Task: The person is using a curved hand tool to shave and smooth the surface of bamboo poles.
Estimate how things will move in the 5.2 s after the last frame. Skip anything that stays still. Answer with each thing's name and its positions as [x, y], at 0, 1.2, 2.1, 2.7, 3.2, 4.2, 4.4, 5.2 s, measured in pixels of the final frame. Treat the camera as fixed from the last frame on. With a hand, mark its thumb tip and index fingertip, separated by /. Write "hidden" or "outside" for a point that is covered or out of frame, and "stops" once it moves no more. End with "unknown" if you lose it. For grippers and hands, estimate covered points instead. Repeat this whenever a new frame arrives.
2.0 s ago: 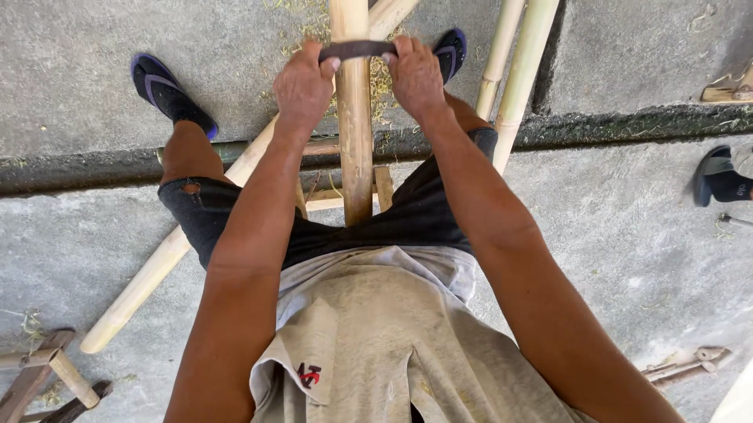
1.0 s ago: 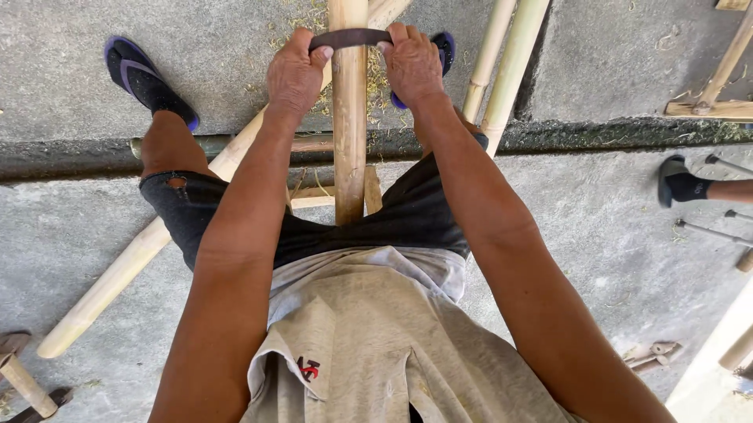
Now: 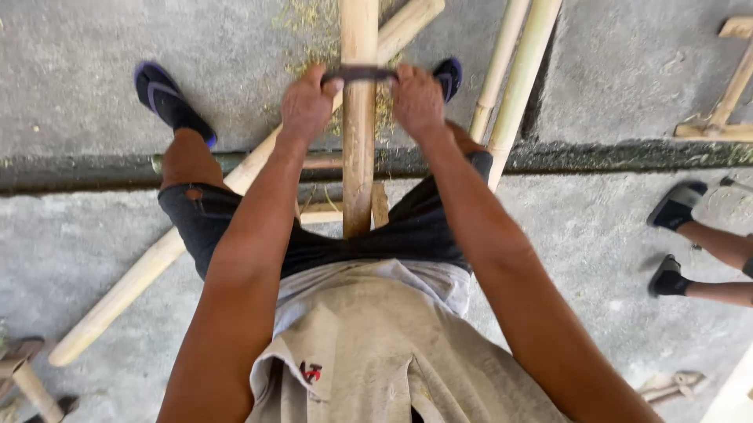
curved metal knife: [359, 73] [353, 156] [359, 104] [352, 187] [363, 66] [354, 123] [354, 159] [350, 178]
left hand: [339, 76]/[329, 78] [335, 166]/[327, 166] [340, 111]/[327, 110] [333, 197]/[324, 191] [344, 78]/[333, 81] [338, 135]/[328, 139] [338, 170]/[329, 173] [333, 189]/[321, 189]
right hand: [389, 86]/[396, 90] [381, 162]/[390, 151] [390, 114]/[397, 104] [380, 192]/[390, 188] [393, 73]/[403, 63] [383, 126]/[390, 118] [382, 161]/[389, 155] [377, 178]/[383, 172]

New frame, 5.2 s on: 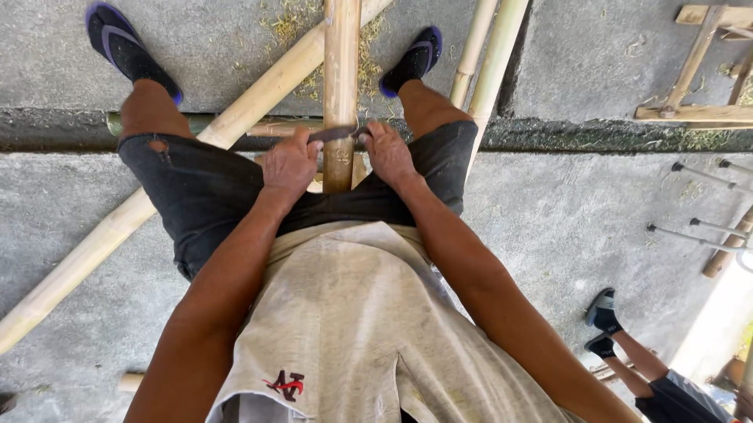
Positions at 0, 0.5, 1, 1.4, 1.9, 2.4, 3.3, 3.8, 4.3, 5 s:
curved metal knife: [337, 133] [336, 101] [338, 146] [339, 93] [338, 104] [332, 141] [349, 21] [347, 98] outside [357, 61]
thick bamboo pole: [341, 68] [341, 68] [341, 68] [341, 68] [341, 68] [341, 68] [341, 68] [341, 68] [341, 68] [363, 40]
left hand: [320, 140]/[306, 141] [316, 109]/[304, 114] [320, 149]/[308, 148] [317, 103]/[310, 113] [315, 112]/[309, 123] [317, 150]/[306, 146] [332, 28]/[316, 29] [332, 107]/[317, 112] [281, 21]/[283, 34] [323, 64]/[327, 58]
right hand: [364, 136]/[369, 132] [363, 104]/[369, 101] [363, 151]/[368, 152] [367, 94]/[374, 96] [367, 110]/[377, 111] [363, 148]/[367, 141] [377, 28]/[387, 31] [377, 109]/[384, 106] [412, 58]/[413, 54] [345, 116]/[374, 106]

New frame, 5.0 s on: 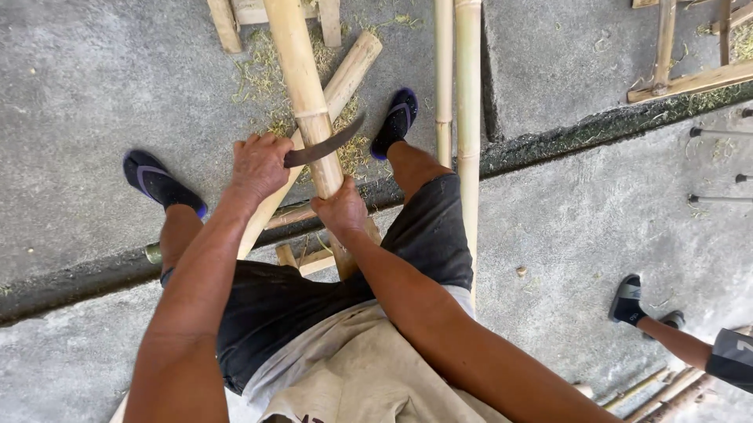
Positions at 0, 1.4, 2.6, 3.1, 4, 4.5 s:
curved metal knife: [315, 152] [307, 132] [296, 144] [298, 146] [299, 123] [298, 115]
thick bamboo pole: [316, 132] [321, 143] [298, 139] stops
left hand: [286, 164]/[288, 158] [277, 141]/[276, 135] [266, 129]/[254, 135] [274, 131]/[262, 136] [272, 106]/[270, 112] [271, 107]/[259, 112]
right hand: [317, 202]/[343, 183] [320, 202]/[348, 179] [340, 118]/[340, 135] [342, 121]/[339, 135] [345, 124]/[341, 135] [341, 111]/[339, 123]

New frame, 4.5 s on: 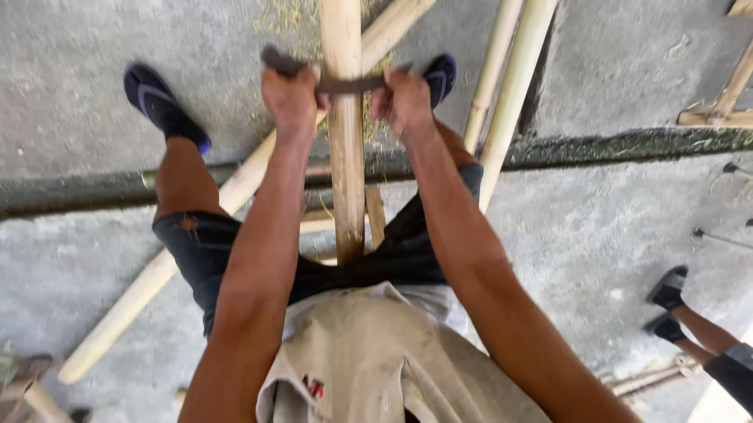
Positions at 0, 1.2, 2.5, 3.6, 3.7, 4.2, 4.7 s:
curved metal knife: [341, 86] [340, 99] [341, 105] [345, 123] [346, 90] [352, 100] [351, 96]
left hand: [314, 74]/[301, 77] [311, 75]/[304, 79] [313, 100]/[304, 101] [318, 93]/[303, 83] [319, 92]/[304, 89] [330, 99]/[298, 82] [324, 98]/[304, 87]
right hand: [388, 87]/[382, 101] [387, 102]/[384, 114] [390, 104]/[381, 118] [395, 91]/[389, 93] [395, 84]/[385, 89] [395, 88]/[390, 96] [395, 88]/[393, 92]

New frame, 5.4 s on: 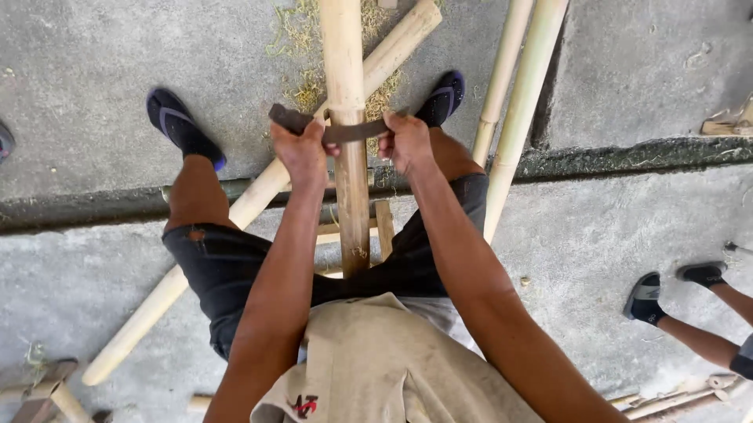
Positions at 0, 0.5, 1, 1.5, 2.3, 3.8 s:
curved metal knife: [344, 133] [340, 127] [340, 63] [342, 100] [340, 109] [343, 115]
left hand: [317, 110]/[295, 99] [313, 113]/[295, 108] [308, 54]/[293, 49] [318, 83]/[299, 80] [310, 95]/[300, 95] [316, 100]/[279, 75]
right hand: [391, 98]/[385, 107] [388, 100]/[381, 109] [396, 27]/[388, 43] [392, 80]/[387, 91] [387, 93]/[384, 111] [386, 98]/[382, 105]

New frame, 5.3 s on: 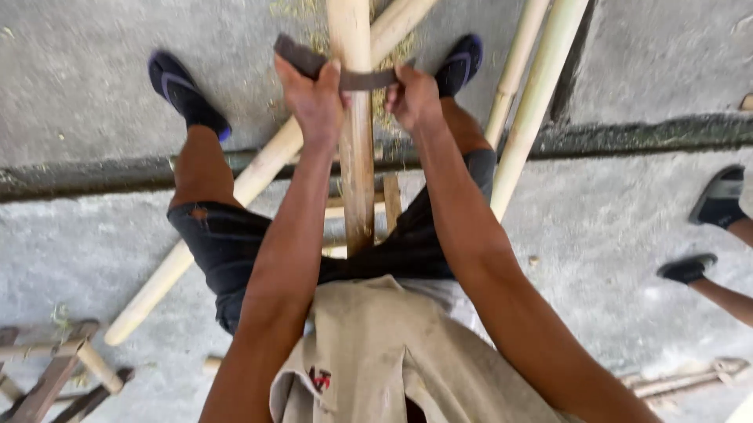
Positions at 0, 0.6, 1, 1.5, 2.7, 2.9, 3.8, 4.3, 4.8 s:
curved metal knife: [354, 80] [350, 58] [356, 69] [366, 54] [234, 94] [314, 71] [354, 58] [357, 64] [356, 72]
left hand: [335, 62]/[295, 38] [321, 47]/[289, 31] [324, 54]/[304, 43] [336, 88]/[335, 49] [233, 140]/[248, 147] [288, 102]/[294, 111] [328, 79]/[321, 89] [336, 80]/[328, 91] [335, 81]/[323, 91]
right hand: [399, 64]/[395, 76] [403, 41]/[399, 56] [406, 50]/[399, 56] [419, 35]/[414, 40] [385, 81]/[397, 47] [365, 58]/[377, 10] [388, 65]/[391, 59] [389, 72]/[392, 63] [393, 80]/[398, 71]

